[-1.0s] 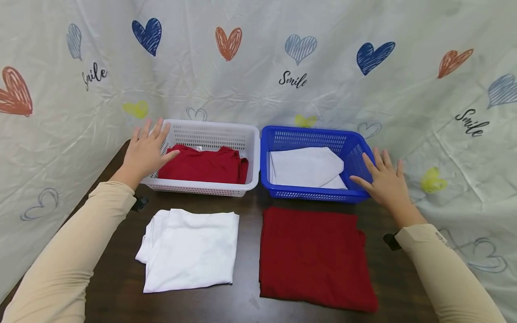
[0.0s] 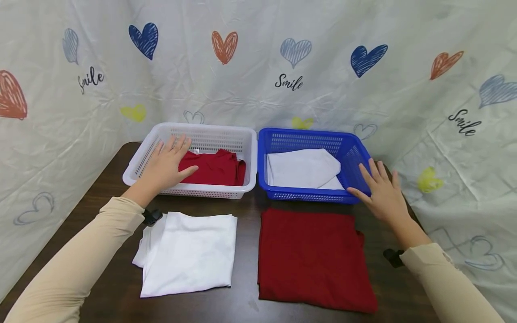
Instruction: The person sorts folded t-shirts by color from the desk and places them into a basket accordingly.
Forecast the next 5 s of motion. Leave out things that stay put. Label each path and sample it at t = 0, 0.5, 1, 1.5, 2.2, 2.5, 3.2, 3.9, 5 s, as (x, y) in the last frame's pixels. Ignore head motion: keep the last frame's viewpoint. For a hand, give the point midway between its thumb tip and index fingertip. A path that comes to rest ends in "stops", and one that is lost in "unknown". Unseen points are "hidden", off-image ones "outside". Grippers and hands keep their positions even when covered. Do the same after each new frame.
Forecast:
left hand: (199, 154) (208, 160) unknown

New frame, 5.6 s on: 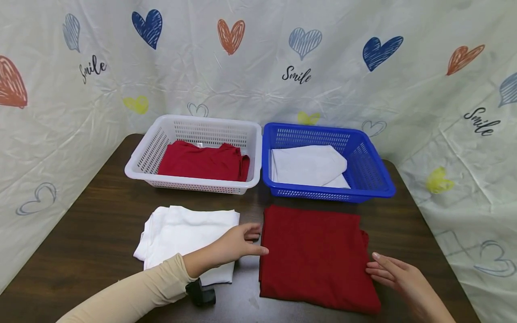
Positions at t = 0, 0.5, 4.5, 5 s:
left hand: (271, 239) (270, 241) (287, 238) (281, 236)

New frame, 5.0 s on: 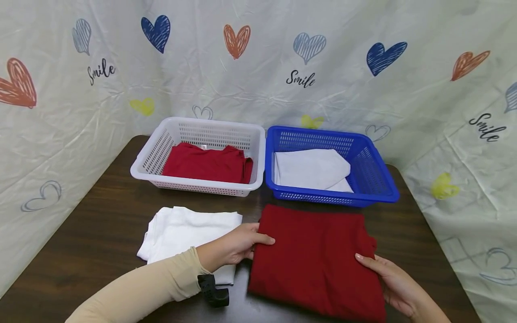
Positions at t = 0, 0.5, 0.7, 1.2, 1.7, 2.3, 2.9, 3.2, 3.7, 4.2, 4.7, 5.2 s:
folded red t-shirt: (317, 262) (306, 257) (302, 255) (292, 248) (274, 229) (248, 202) (233, 181) (227, 166) (219, 149) (214, 137) (208, 126) (203, 127)
left hand: (283, 238) (269, 232) (265, 230) (252, 223) (234, 205) (208, 180) (194, 159) (190, 145) (185, 128) (181, 112) (176, 104) (174, 105)

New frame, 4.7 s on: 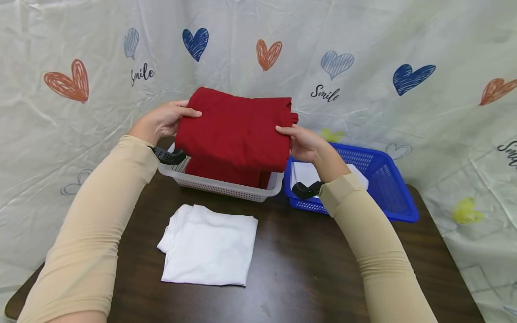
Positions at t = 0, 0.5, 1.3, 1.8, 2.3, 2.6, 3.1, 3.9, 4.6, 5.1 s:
folded red t-shirt: (237, 131) (230, 131) (227, 150) (226, 155) (226, 157) (227, 159) stops
left hand: (209, 109) (206, 110) (204, 127) (204, 137) (206, 143) (205, 144) (204, 146) (194, 146) (186, 151) (180, 158)
right hand: (283, 123) (274, 124) (268, 143) (267, 150) (266, 156) (265, 157) (264, 158) (274, 157) (285, 165) (290, 172)

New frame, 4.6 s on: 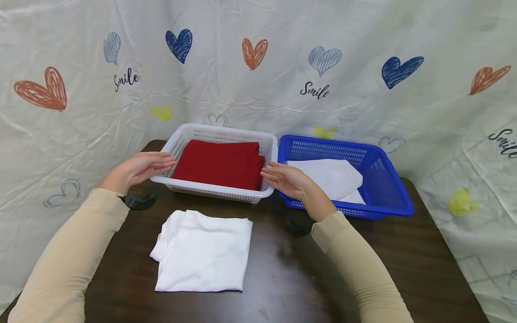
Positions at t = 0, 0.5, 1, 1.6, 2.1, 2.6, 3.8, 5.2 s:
left hand: (174, 155) (168, 163) (159, 177) (163, 195) (164, 210) (159, 213) (165, 229) (182, 236)
right hand: (276, 166) (282, 172) (289, 181) (287, 208) (277, 228) (268, 241) (262, 242) (240, 245)

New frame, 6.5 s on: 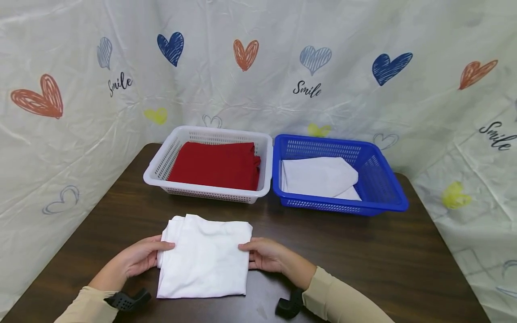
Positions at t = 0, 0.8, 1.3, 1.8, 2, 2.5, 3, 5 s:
folded white t-shirt: (204, 257) (206, 253) (210, 245) (216, 235) (221, 229) (235, 214) (253, 197) (319, 156)
left hand: (183, 241) (183, 237) (183, 228) (189, 218) (193, 211) (206, 195) (224, 177) (291, 141)
right hand: (242, 245) (245, 240) (252, 230) (260, 222) (265, 217) (279, 204) (296, 187) (360, 148)

